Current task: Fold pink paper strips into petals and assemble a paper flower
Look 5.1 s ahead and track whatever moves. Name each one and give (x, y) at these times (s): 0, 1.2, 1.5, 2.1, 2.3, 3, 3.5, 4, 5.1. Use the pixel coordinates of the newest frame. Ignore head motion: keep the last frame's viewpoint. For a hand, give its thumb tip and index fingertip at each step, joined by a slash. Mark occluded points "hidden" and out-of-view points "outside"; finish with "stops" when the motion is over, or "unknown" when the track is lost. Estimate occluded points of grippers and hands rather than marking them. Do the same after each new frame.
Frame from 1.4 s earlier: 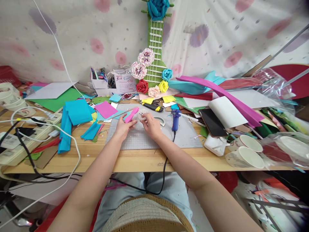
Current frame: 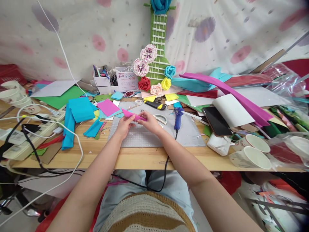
folded pink paper strip: (134, 116) (129, 116) (126, 121) (129, 120) (131, 116) stops
white-handled scissors: (157, 118) (157, 118) (151, 118) (152, 117) (151, 115) (143, 117) stops
small white wire spool: (139, 102) (139, 102) (139, 102) (139, 102) (139, 102) (139, 102) (139, 101) (146, 118) (145, 119)
left hand: (136, 115)/(135, 115) (133, 115)/(130, 118) (130, 122)/(127, 122) (129, 115)/(129, 112) (135, 115)/(137, 114) (138, 117)/(132, 117) (136, 104)/(138, 103) (144, 124)/(145, 120) (141, 127)/(148, 127)
right hand: (137, 121)/(138, 118) (138, 120)/(140, 120) (155, 122)/(158, 116) (156, 121)/(157, 119) (154, 120)/(155, 116) (146, 121)/(147, 118) (147, 121)/(148, 118) (146, 119)/(144, 114) (147, 120)/(149, 120)

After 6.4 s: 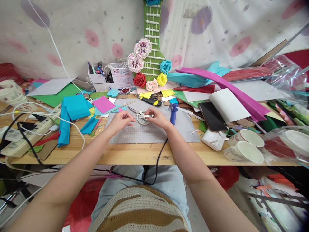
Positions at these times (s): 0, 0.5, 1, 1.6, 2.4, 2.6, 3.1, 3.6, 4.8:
small white wire spool: (146, 117) (148, 116) (144, 125) (147, 129) (145, 121) (145, 123) (152, 118) (153, 122) (147, 121)
left hand: (135, 117)/(131, 119) (132, 121)/(134, 123) (130, 119)/(133, 119) (132, 118)/(132, 118) (146, 120)/(144, 121) (143, 124)/(139, 125) (137, 114)/(133, 114) (138, 118)/(134, 111) (139, 114)/(137, 111)
right hand: (147, 118)/(147, 116) (148, 118)/(147, 116) (146, 126)/(145, 121) (137, 124)/(139, 126) (143, 117)/(142, 118) (141, 122)/(139, 123) (148, 112)/(147, 115) (147, 115)/(148, 118) (142, 121)/(144, 124)

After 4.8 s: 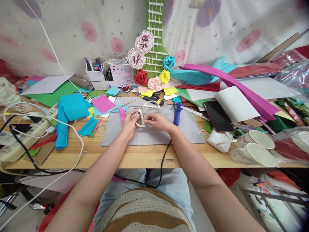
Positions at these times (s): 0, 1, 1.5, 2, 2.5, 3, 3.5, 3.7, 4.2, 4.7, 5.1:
white-handled scissors: (144, 110) (145, 113) (145, 113) (143, 110) (142, 111) (141, 111) (144, 110) (146, 114) (147, 116) (146, 118) (139, 112)
small white wire spool: (150, 122) hidden hidden hidden (152, 123) (155, 119) (160, 117) (159, 120) (156, 125) (157, 125) (152, 120)
left hand: (141, 114)/(138, 111) (143, 124)/(140, 112) (144, 127)/(142, 112) (145, 123)/(138, 108) (141, 121)/(140, 110) (137, 117)/(139, 110) (137, 113)/(137, 111) (138, 115)/(139, 112) (138, 116)/(140, 113) (141, 118)/(143, 118) (139, 114)/(139, 112)
right hand: (144, 121)/(146, 124) (144, 123)/(149, 125) (144, 125)/(150, 126) (145, 123)/(149, 127) (146, 117)/(148, 121) (151, 108)/(152, 113) (153, 107)/(156, 111) (151, 112)/(152, 115) (147, 118)/(150, 121) stops

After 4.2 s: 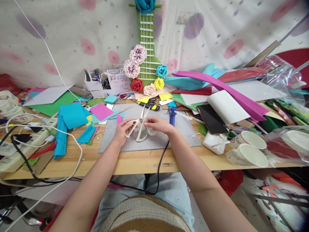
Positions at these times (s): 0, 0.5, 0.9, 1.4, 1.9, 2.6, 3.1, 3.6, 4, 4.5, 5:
white-handled scissors: (141, 122) (141, 124) (135, 119) (136, 119) (138, 117) (134, 118) (133, 117) (134, 117) (133, 115) (135, 119) (138, 122)
small white wire spool: (152, 130) (153, 131) (147, 125) hidden hidden (143, 123) (143, 121) (143, 123) (146, 122) (150, 117) (149, 117)
left hand: (134, 123)/(136, 120) (137, 124)/(140, 124) (135, 121)/(135, 119) (142, 129)/(136, 119) (143, 128)/(135, 118) (142, 127)/(133, 118) (140, 125)/(132, 118) (139, 127)/(133, 118) (136, 125)/(131, 117) (137, 125)/(133, 119) (141, 119)/(142, 121)
right hand: (143, 124)/(146, 126) (143, 124)/(147, 126) (144, 124)/(145, 126) (142, 129)/(143, 129) (141, 129)/(143, 130) (143, 123)/(144, 116) (143, 115)/(140, 109) (137, 120)/(137, 116) (144, 112)/(139, 115) (153, 110)/(148, 109) (150, 111)/(146, 110)

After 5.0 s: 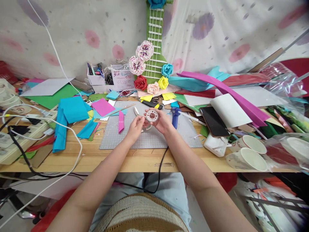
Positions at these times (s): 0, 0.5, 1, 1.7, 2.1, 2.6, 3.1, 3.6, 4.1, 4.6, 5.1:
folded pink paper strip: (121, 122) (121, 122) (121, 122) (124, 118) (134, 122) (137, 122) (138, 119) (124, 114) (126, 117) (140, 123) (140, 124)
white-handled scissors: (141, 119) (141, 119) (141, 119) (141, 120) (142, 122) (142, 122) (142, 122) (141, 120) (142, 113) stops
small white wire spool: (152, 116) (148, 116) (151, 107) (143, 106) stops
left hand: (144, 117)/(145, 119) (141, 119)/(140, 116) (118, 109)/(116, 107) (127, 118)/(123, 114) (138, 121)/(135, 120) (142, 124)/(141, 125) (139, 125)/(140, 122) (125, 115)/(128, 114) (128, 118)/(121, 110) (139, 127)/(132, 112) (140, 129)/(137, 114)
right hand: (154, 110)/(150, 108) (151, 109)/(149, 111) (146, 110)/(146, 109) (144, 124)/(145, 118) (136, 119)/(137, 119) (138, 118)/(140, 120) (140, 118)/(141, 117) (145, 124)/(145, 121) (148, 116)/(147, 114) (140, 119)/(141, 113) (141, 120)/(142, 113)

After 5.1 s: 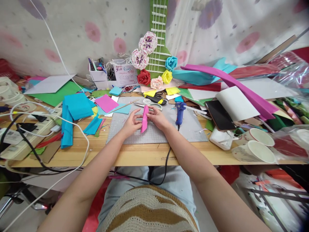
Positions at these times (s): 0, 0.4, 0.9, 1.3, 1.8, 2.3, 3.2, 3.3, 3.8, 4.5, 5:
folded pink paper strip: (145, 119) (142, 113) (142, 114) (143, 117) (143, 118) (141, 118) stops
left hand: (145, 124)/(141, 110) (143, 121)/(142, 115) (143, 120)/(142, 113) (142, 119)/(143, 113) (142, 120)/(143, 111) (140, 122)/(140, 109) (138, 119)/(140, 116) stops
right hand: (146, 114)/(146, 108) (148, 112)/(149, 101) (145, 114)/(144, 113) (145, 115)/(143, 115) (145, 115)/(143, 116) (144, 117)/(143, 118) (143, 123)/(141, 117) (143, 122)/(141, 117) (141, 121)/(142, 116) (142, 122)/(142, 116) (143, 118)/(142, 116)

